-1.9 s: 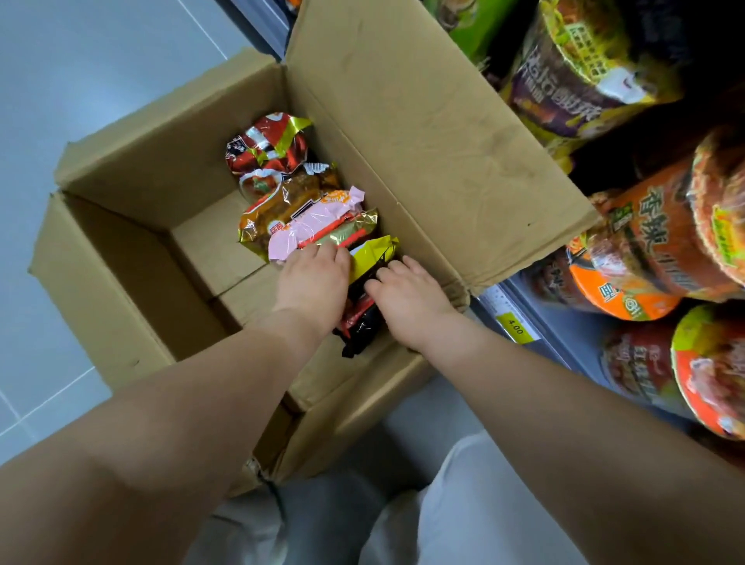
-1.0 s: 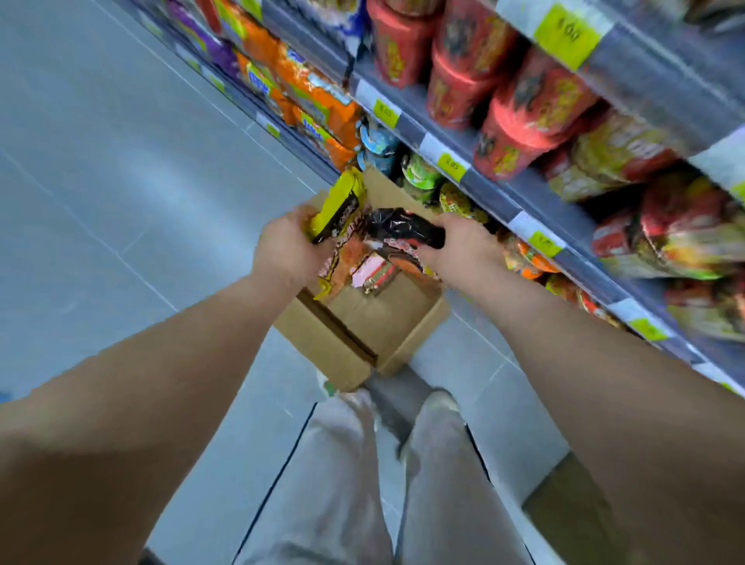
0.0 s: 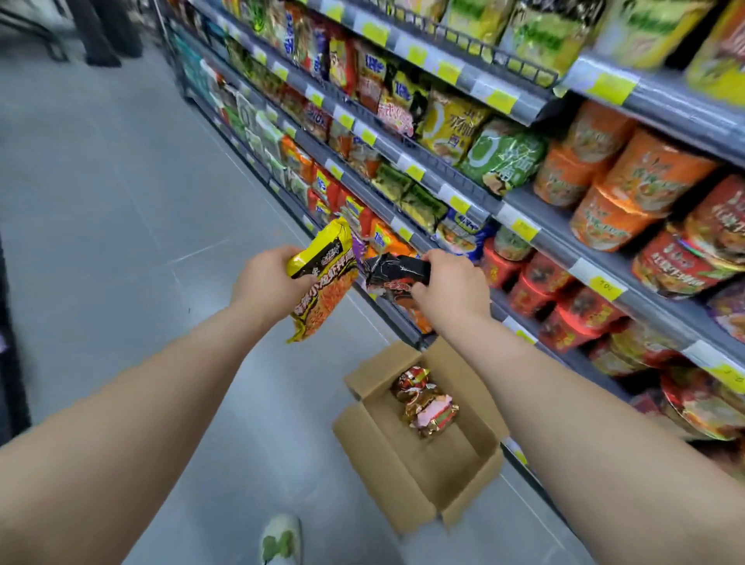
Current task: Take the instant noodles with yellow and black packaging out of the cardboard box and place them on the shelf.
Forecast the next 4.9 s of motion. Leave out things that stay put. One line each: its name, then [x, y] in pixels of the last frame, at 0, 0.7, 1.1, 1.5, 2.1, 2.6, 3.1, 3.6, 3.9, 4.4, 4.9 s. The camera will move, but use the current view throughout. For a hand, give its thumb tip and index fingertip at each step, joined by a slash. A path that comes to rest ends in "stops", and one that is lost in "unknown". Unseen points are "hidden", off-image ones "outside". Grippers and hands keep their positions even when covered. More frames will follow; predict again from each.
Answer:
yellow and black noodle packet: [324, 277] [289, 24] outside outside outside outside outside outside outside hidden hidden
black and red noodle packet: [398, 283] [335, 24] outside outside outside outside outside outside outside hidden hidden
left hand: [314, 275]/[311, 262] outside outside outside outside outside outside outside outside [331, 200]/[350, 204] [486, 329]/[506, 339]
right hand: [417, 280]/[423, 268] [348, 26]/[358, 7] outside outside outside outside outside outside [377, 2]/outside [305, 237]/[322, 244] [467, 384]/[488, 390]

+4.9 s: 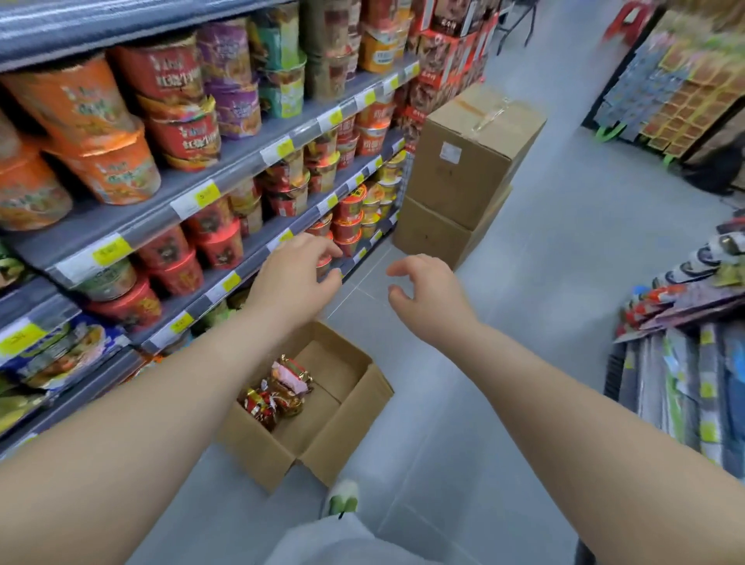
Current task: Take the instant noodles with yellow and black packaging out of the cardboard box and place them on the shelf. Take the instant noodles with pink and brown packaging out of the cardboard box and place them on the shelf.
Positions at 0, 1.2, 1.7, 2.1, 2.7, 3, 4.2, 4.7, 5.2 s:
pink noodle packet: [289, 377] [289, 377] [289, 377] [289, 377] [285, 375] [284, 376] [331, 332] outside hidden
gold-brown noodle packet with red logo: [300, 373] [300, 373] [300, 373] [300, 373] [310, 370] [304, 369] [318, 270] [211, 496] outside
left hand: [335, 267]/[340, 253] [251, 287]/[237, 287] [285, 351]/[277, 354] [296, 370]/[286, 369] [296, 376]/[285, 384] [292, 373]/[284, 382] [340, 333]/[322, 343] outside unknown
right hand: [395, 279]/[388, 267] [273, 244]/[263, 249] [287, 315]/[279, 319] [300, 349]/[287, 356] [304, 352]/[303, 355] [307, 354]/[299, 354] [335, 258]/[330, 245] [234, 483]/[221, 446] outside

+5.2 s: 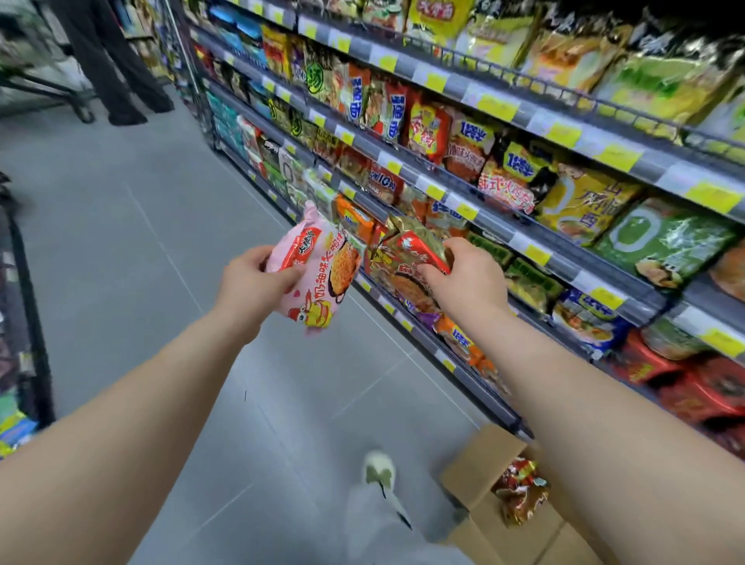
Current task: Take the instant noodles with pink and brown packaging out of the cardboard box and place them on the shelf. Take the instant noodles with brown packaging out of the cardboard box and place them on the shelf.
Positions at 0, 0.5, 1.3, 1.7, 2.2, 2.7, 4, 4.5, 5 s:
pink noodle packet: [314, 268] [319, 121] outside outside outside outside hidden hidden hidden
gold-brown noodle packet with red logo: [407, 263] [381, 111] outside outside outside outside outside hidden hidden
left hand: [301, 266]/[294, 256] [308, 115]/[303, 109] outside outside outside outside [392, 70]/[416, 56] [453, 325]/[491, 333] outside
right hand: [419, 260]/[439, 252] [389, 114]/[407, 109] outside outside outside outside [400, 72]/[423, 70] [443, 388]/[475, 392] outside

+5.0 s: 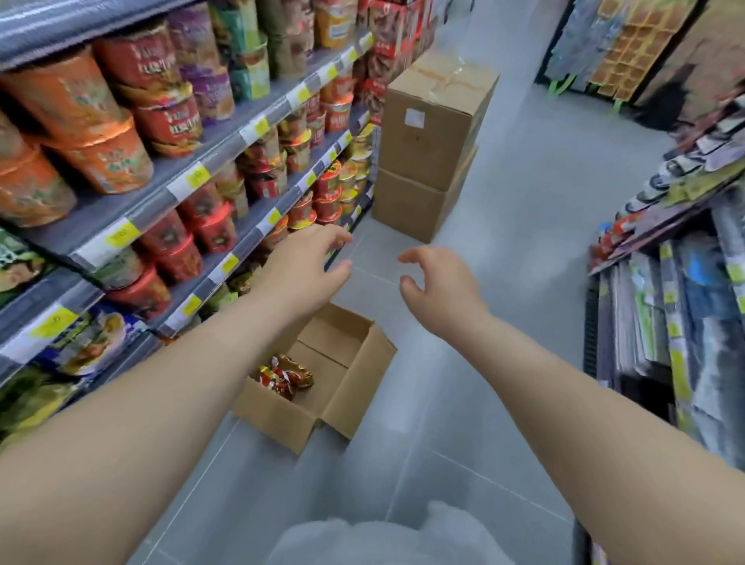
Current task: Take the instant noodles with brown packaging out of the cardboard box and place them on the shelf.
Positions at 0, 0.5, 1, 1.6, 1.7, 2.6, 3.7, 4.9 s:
dark red rice noodle packet: [275, 381] [275, 381] [275, 381] [275, 381] [275, 381] [265, 374] [274, 386] [345, 316]
amber-brown rice noodle packet: [294, 372] [294, 372] [294, 372] [294, 372] [294, 372] [288, 374] [295, 364] [313, 274]
left hand: [348, 259]/[351, 235] [389, 175]/[383, 164] [325, 145]/[318, 137] [261, 215]/[246, 218] [264, 230]/[250, 236] [277, 370]/[261, 376] [280, 376]/[272, 390] [359, 285]/[355, 315]
right hand: [407, 271]/[401, 254] [431, 168]/[418, 161] [352, 129]/[340, 126] [257, 179]/[242, 185] [254, 195]/[241, 202] [289, 349]/[277, 358] [298, 346]/[284, 349] [349, 243]/[336, 230]

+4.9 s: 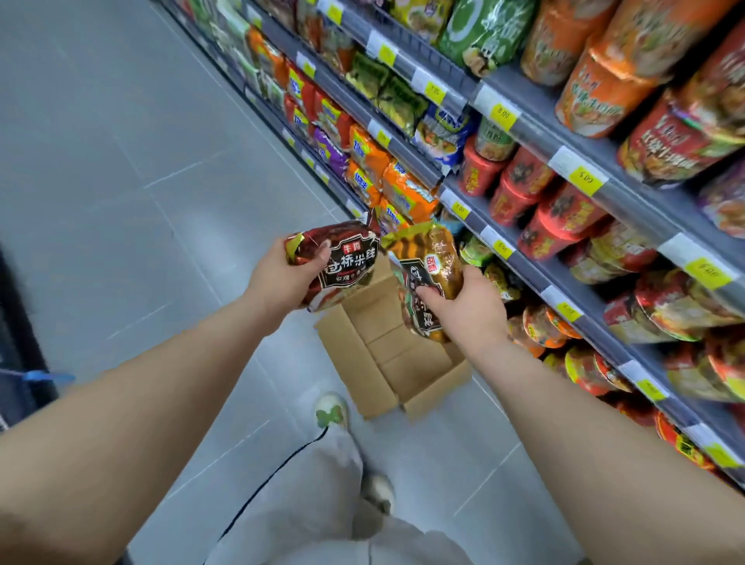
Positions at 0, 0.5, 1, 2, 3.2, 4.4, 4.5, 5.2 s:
dark red rice noodle packet: [335, 259] [80, 166] outside outside outside outside outside outside
amber-brown rice noodle packet: [425, 277] [190, 175] [32, 4] outside outside outside outside outside
left hand: [331, 242]/[309, 239] [29, 134]/[27, 134] outside outside outside outside outside outside
right hand: [419, 285]/[450, 284] [187, 183]/[233, 172] [37, 16]/[84, 14] outside outside outside outside outside

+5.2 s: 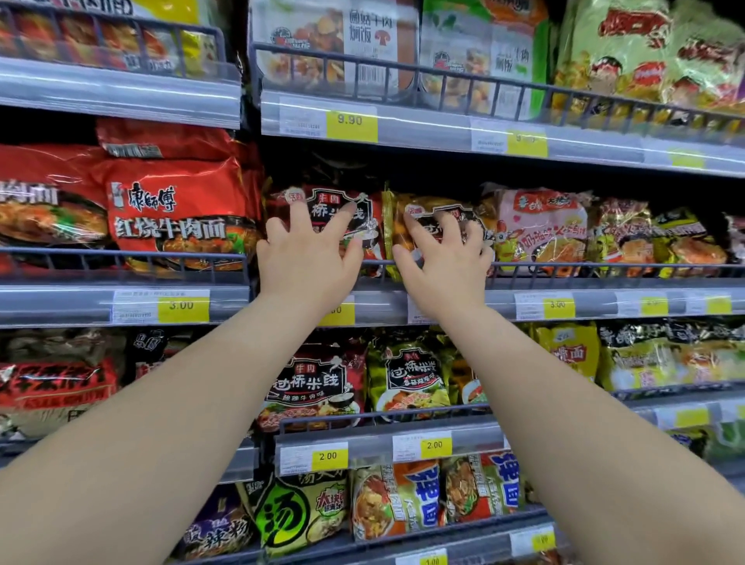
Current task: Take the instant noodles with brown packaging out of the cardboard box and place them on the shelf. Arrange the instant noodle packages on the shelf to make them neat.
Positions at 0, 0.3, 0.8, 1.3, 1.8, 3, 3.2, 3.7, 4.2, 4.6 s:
left hand: [356, 233]/[347, 197] [362, 257]/[339, 214] [697, 396]/[679, 352] outside outside outside outside outside outside outside
right hand: [399, 244]/[408, 212] [428, 267]/[439, 236] outside outside outside outside outside outside outside outside

